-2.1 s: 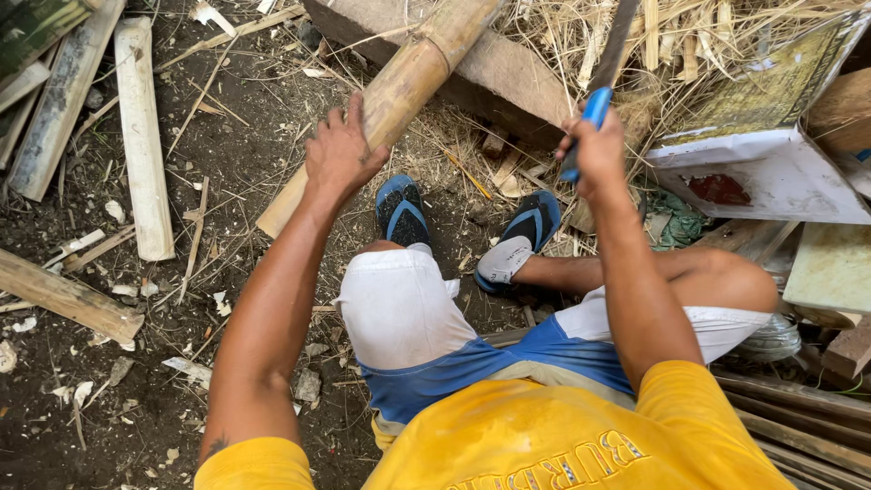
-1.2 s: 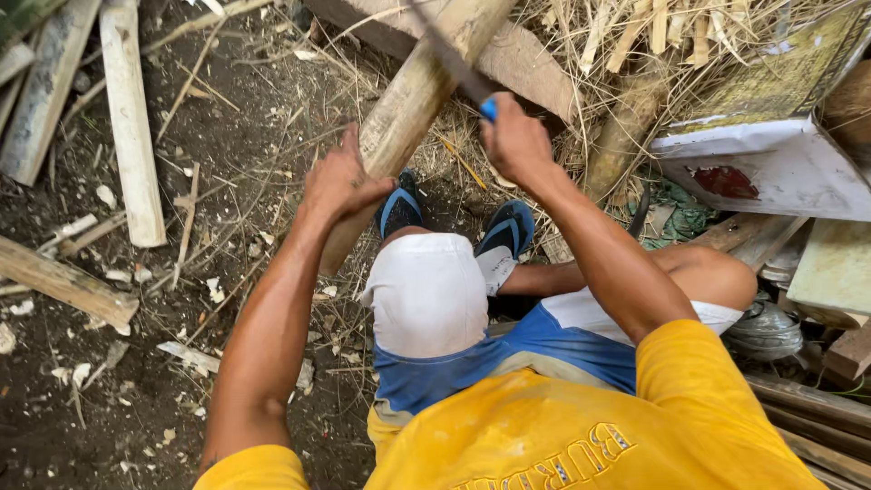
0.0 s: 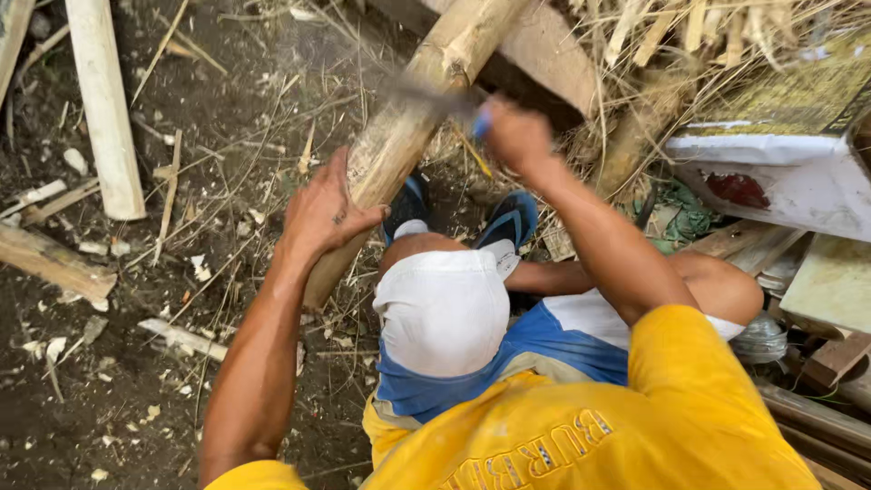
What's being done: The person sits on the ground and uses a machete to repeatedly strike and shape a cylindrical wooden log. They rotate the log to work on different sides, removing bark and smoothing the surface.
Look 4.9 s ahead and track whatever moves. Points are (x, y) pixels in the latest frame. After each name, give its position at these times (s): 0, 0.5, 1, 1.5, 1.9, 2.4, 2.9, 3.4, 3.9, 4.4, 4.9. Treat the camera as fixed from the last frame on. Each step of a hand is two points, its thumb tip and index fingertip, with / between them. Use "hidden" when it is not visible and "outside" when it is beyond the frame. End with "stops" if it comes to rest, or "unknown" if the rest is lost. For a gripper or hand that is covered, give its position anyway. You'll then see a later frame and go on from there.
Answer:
thick bamboo log: (408, 120) (404, 131) (402, 133) (404, 131) (407, 133) (406, 137) (411, 140) (405, 140) (413, 140) (423, 143) (419, 147)
machete with blue handle: (425, 95) (581, 18) (541, 23) (392, 95) (376, 141) (410, 112) (560, 22) (411, 100) (517, 37) (386, 167) (564, 26)
left hand: (381, 218)/(339, 149) (385, 227)/(335, 157) (378, 229)/(343, 163) (382, 228)/(335, 157) (398, 225)/(346, 161) (394, 227)/(346, 157) (394, 230)/(352, 163) (384, 233)/(344, 159) (392, 233)/(350, 169) (390, 240)/(371, 172) (393, 243)/(355, 177)
right hand: (483, 126)/(493, 111) (573, 70)/(582, 65) (544, 77)/(549, 68) (470, 157)/(478, 141) (481, 150)/(479, 141) (484, 132)/(481, 120) (568, 73)/(576, 63) (511, 128)/(512, 123) (539, 90)/(550, 75) (481, 169)/(489, 152) (567, 66)/(574, 61)

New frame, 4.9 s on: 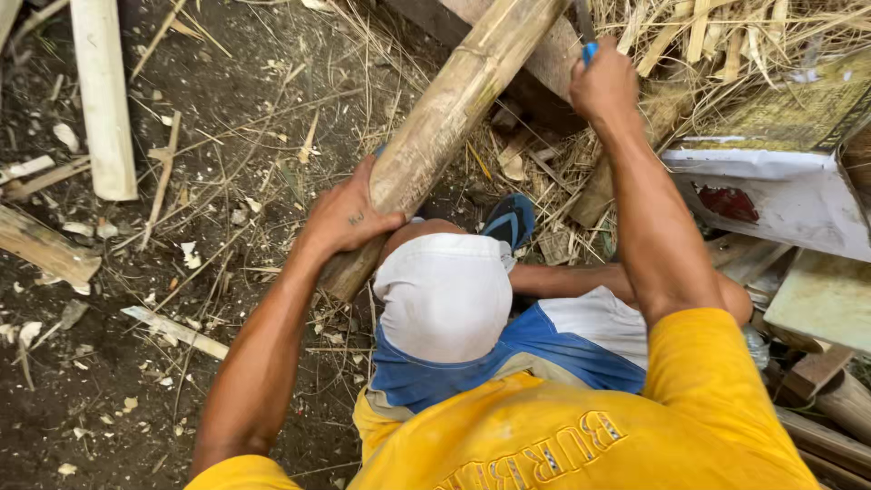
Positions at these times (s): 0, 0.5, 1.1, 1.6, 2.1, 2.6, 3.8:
thick bamboo log: (433, 129) (437, 125) (430, 140) (436, 131) (434, 135) (437, 138) (427, 113)
machete with blue handle: (584, 19) (425, 92) (578, 50) (429, 103) (434, 111) (492, 53) (447, 69)
left hand: (401, 224)/(365, 155) (398, 225)/(366, 155) (394, 206)/(381, 159) (404, 214)/(385, 153) (401, 213)/(389, 153) (403, 217)/(379, 154) (391, 216)/(352, 141)
right hand: (583, 60)/(590, 55) (534, 120)/(532, 103) (586, 115)/(594, 106) (521, 134)/(523, 114) (522, 136)/(521, 131) (532, 126)/(543, 114) (514, 134)/(522, 114)

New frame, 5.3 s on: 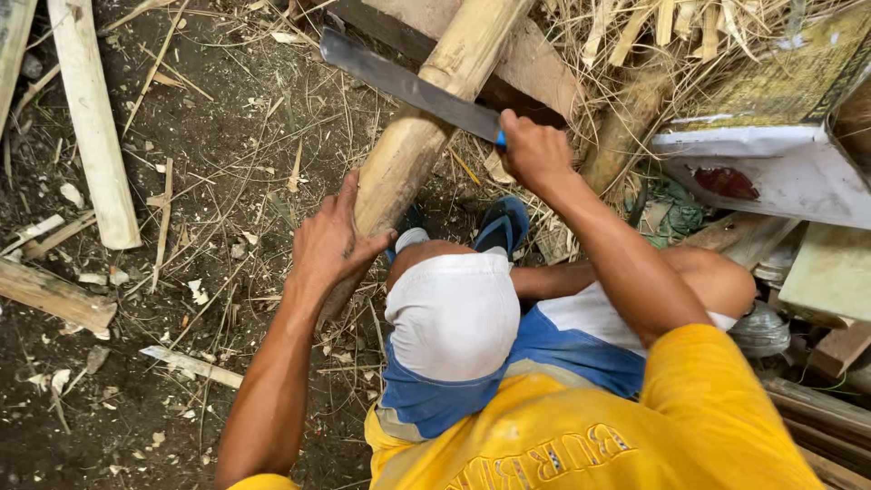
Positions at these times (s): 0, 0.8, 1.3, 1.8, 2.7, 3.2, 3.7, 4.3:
thick bamboo log: (415, 136) (423, 157) (423, 155) (420, 157) (413, 150) (422, 151) (422, 157) (420, 143)
machete with blue handle: (425, 95) (464, 74) (497, 67) (426, 119) (471, 59) (509, 54) (424, 119) (384, 144)
left hand: (392, 236)/(348, 172) (389, 241)/(373, 186) (390, 240)/(379, 193) (386, 237)/(375, 186) (381, 238)/(362, 172) (390, 244)/(359, 172) (398, 246)/(361, 173) (384, 232)/(364, 158)
right hand: (517, 132)/(524, 123) (508, 146)/(524, 131) (536, 124)/(542, 103) (515, 141)/(514, 139) (519, 125)/(524, 117) (547, 107)/(553, 96) (514, 144)/(513, 132) (482, 167)/(482, 148)

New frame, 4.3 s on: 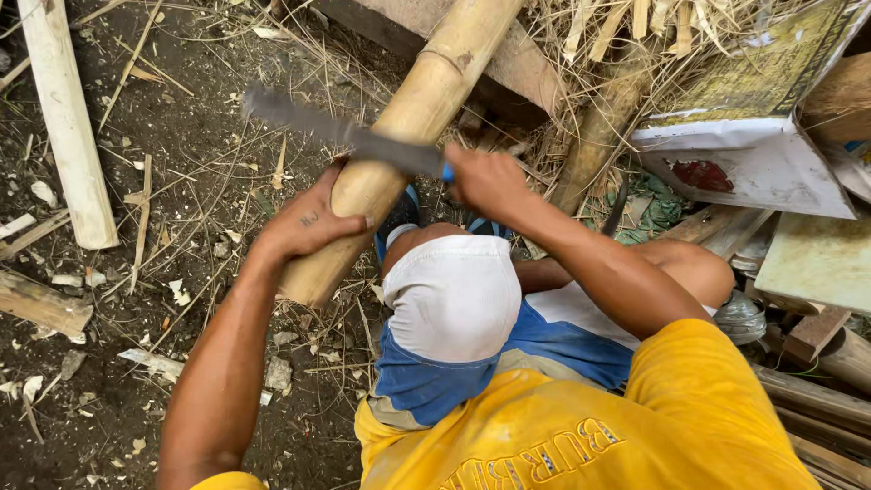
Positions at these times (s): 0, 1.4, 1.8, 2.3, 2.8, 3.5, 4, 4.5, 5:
thick bamboo log: (404, 140) (401, 150) (401, 144) (400, 149) (398, 157) (400, 153) (395, 154) (397, 147) (401, 150)
machete with blue handle: (367, 143) (442, 68) (522, 27) (501, 55) (538, 44) (417, 98) (438, 98) (448, 55) (534, 34)
left hand: (370, 228)/(348, 156) (372, 244)/(343, 164) (372, 239)/(348, 157) (375, 229)/(350, 161) (375, 240)/(351, 166) (368, 245)/(340, 173) (369, 242)/(336, 163) (374, 243)/(336, 165) (377, 226)/(346, 170)
right hand: (465, 165)/(464, 146) (500, 120)/(499, 105) (533, 85)/(540, 74) (526, 113)/(534, 103) (535, 88)/(534, 84) (492, 150)/(493, 137) (505, 125)/(505, 120) (498, 111)/(498, 104) (554, 85)/(562, 78)

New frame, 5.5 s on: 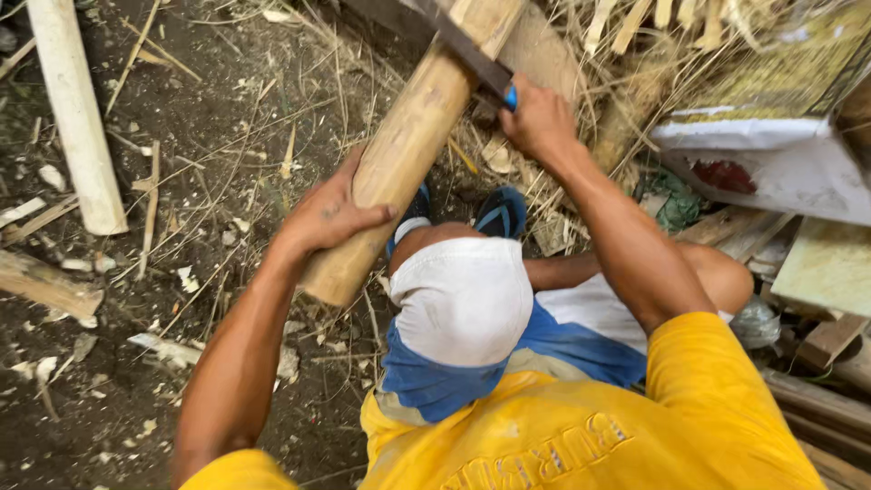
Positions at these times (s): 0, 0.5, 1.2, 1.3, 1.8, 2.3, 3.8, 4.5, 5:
thick bamboo log: (408, 143) (411, 142) (413, 139) (412, 137) (412, 142) (408, 144) (381, 183) (379, 182) (371, 183)
machete with blue handle: (465, 50) (467, 47) (581, 10) (555, 22) (442, 50) (429, 77) (501, 40) (391, 152) (385, 156)
left hand: (383, 222)/(352, 150) (394, 227)/(358, 144) (393, 234)/(354, 152) (390, 232)/(355, 152) (391, 236)/(354, 158) (390, 232)/(354, 152) (395, 223)/(346, 175) stops
right hand: (505, 105)/(511, 96) (511, 98)/(518, 85) (569, 66)/(570, 65) (568, 76)/(573, 70) (518, 107)/(519, 104) (520, 102)/(522, 95) (505, 92)/(539, 85) (466, 157)/(488, 143) (455, 171)/(475, 154)

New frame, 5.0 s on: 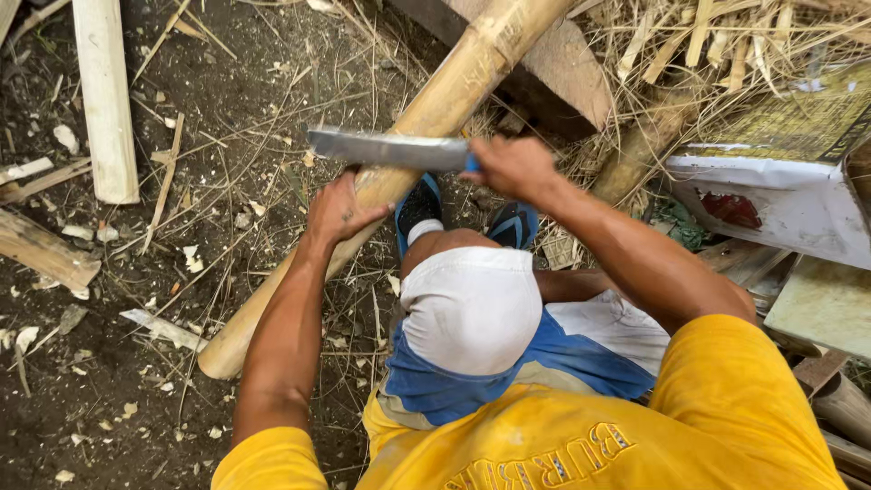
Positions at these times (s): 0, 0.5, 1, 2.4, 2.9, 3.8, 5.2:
machete with blue handle: (401, 151) (410, 131) (518, 33) (576, 5) (525, 32) (552, 22) (487, 46)
right hand: (470, 175)/(490, 160) (476, 144)/(500, 120) (522, 82)/(558, 78) (552, 33)/(575, 37) (526, 85)/(556, 78) (542, 48)/(565, 56) (507, 95)/(535, 93)

